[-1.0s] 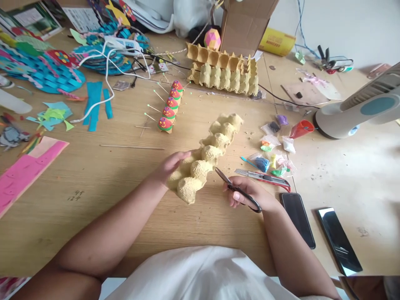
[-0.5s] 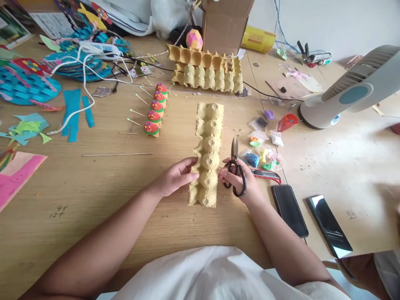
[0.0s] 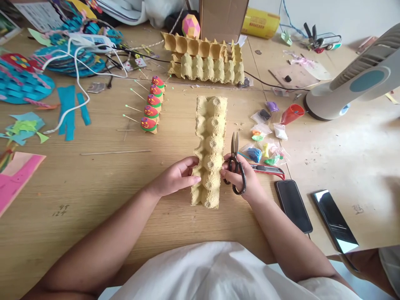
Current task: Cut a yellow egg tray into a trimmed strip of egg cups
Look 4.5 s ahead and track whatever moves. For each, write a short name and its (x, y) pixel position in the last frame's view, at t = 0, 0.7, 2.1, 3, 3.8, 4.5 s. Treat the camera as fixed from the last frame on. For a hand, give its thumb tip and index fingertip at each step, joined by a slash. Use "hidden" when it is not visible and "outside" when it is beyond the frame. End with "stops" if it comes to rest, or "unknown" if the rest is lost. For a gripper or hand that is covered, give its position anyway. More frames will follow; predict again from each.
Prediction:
yellow egg tray strip: (209, 152) (205, 164) (198, 158) (194, 158) (194, 162) (195, 162)
black-handled scissors: (234, 163) (231, 165) (248, 156) (221, 173) (215, 174) (215, 177)
left hand: (200, 178)/(206, 164) (202, 179)/(211, 161) (198, 165)/(200, 156) (188, 154)/(198, 151) (189, 155)/(199, 160) (193, 156)/(201, 156)
right hand: (221, 171)/(225, 160) (217, 177)/(221, 164) (229, 165)/(237, 156) (210, 181)/(215, 169) (209, 181)/(213, 168) (207, 181)/(211, 174)

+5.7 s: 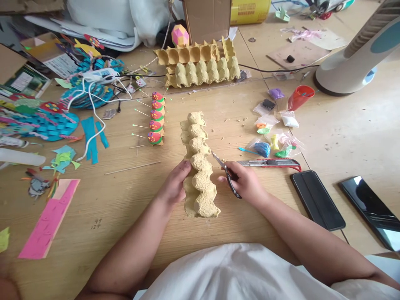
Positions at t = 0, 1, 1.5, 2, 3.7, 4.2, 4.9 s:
yellow egg tray strip: (199, 163) (201, 162) (193, 161) (193, 155) (194, 177) stops
black-handled scissors: (227, 172) (224, 174) (224, 169) (225, 166) (220, 178) stops
left hand: (193, 162)/(201, 158) (194, 165)/(202, 158) (188, 161)/(198, 162) (189, 160)/(188, 146) (190, 165)/(200, 164) unknown
right hand: (217, 177)/(221, 171) (217, 182)/(220, 167) (224, 177)/(222, 164) (228, 173)/(226, 159) (218, 185)/(216, 172) stops

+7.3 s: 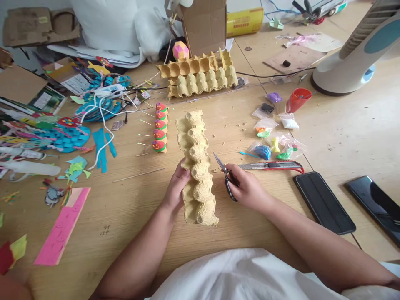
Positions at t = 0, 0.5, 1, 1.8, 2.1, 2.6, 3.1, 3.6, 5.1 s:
yellow egg tray strip: (197, 166) (193, 160) (193, 159) (192, 158) (193, 158) (194, 159) (193, 161) (194, 169) (200, 189)
black-handled scissors: (226, 174) (228, 183) (230, 186) (228, 185) (228, 185) (227, 185) (226, 184) (230, 181) (241, 202)
left hand: (191, 168)/(194, 157) (188, 170)/(188, 156) (189, 172)/(188, 157) (191, 175)/(189, 157) (191, 174)/(189, 157) (190, 173)/(190, 158) (189, 171)/(189, 158) (183, 164)/(193, 164) (191, 171)/(193, 163)
right hand: (225, 183)/(222, 173) (221, 186)/(220, 182) (218, 190)/(225, 190) (218, 188)/(225, 190) (219, 186)/(225, 188) (220, 186)/(225, 188) (218, 188)/(225, 188) (219, 186)/(223, 184) (234, 213)/(237, 211)

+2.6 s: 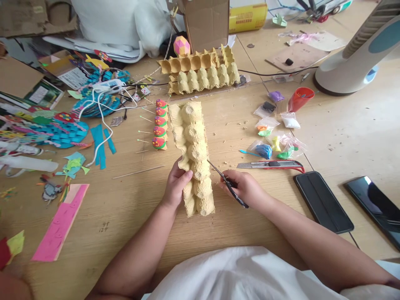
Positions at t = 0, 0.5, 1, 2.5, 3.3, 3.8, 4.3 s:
yellow egg tray strip: (194, 157) (194, 159) (194, 167) (200, 187) (196, 188) (199, 187) hidden
black-handled scissors: (227, 183) (227, 182) (231, 179) (241, 200) (240, 199) stops
left hand: (191, 170)/(190, 155) (189, 168)/(190, 155) (183, 161)/(193, 161) (191, 169)/(193, 161) (195, 172)/(208, 170) (183, 168)/(187, 156) unknown
right hand: (220, 184)/(225, 186) (218, 186)/(226, 186) (220, 184)/(224, 182) (234, 212)/(237, 209) (233, 211)/(237, 207) (234, 210)/(238, 207) (232, 208)/(242, 204)

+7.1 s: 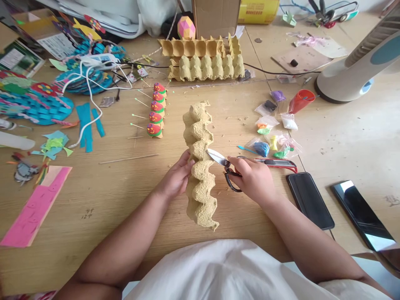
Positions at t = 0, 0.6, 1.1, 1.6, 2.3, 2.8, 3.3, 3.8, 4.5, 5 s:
right hand: (229, 169)/(227, 161) (226, 173)/(225, 164) (221, 173)/(225, 164) (223, 172)/(225, 162) (223, 172)/(226, 162) (223, 171)/(227, 162) (223, 171)/(226, 162) (222, 171)/(227, 164) (220, 173)/(224, 166) (225, 169)/(226, 162)

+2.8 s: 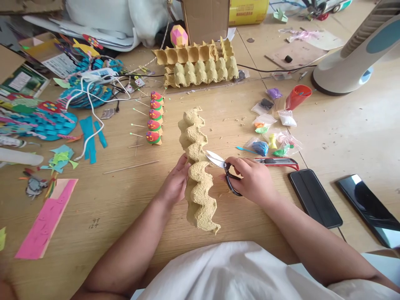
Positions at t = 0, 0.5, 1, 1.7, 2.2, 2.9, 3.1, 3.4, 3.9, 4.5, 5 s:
yellow egg tray strip: (197, 167) (198, 169) (198, 169) (198, 166) (200, 168) (201, 168) (200, 167) (197, 166) (202, 175) (209, 177) (199, 179)
black-handled scissors: (225, 167) (225, 168) (226, 168) (226, 172) (225, 168) (226, 168) (227, 171) (227, 173) (243, 160) (238, 169) (234, 166)
left hand: (193, 163)/(196, 155) (194, 164)/(198, 157) (195, 164)/(199, 156) (193, 162)/(195, 153) (194, 164)/(197, 155) (196, 163)/(197, 154) (196, 162)/(196, 155) (193, 163)/(192, 155) (201, 169)/(198, 161) (210, 177)/(209, 166) (198, 168)/(198, 160)
right hand: (222, 174)/(226, 164) (222, 174)/(225, 164) (221, 174)/(226, 166) (219, 175)/(224, 168) (224, 171)/(225, 164) (221, 172)/(226, 166) (220, 174)/(225, 167) (218, 179)/(223, 173) (226, 168)/(233, 156) (229, 170)/(230, 163) (227, 169)/(230, 161)

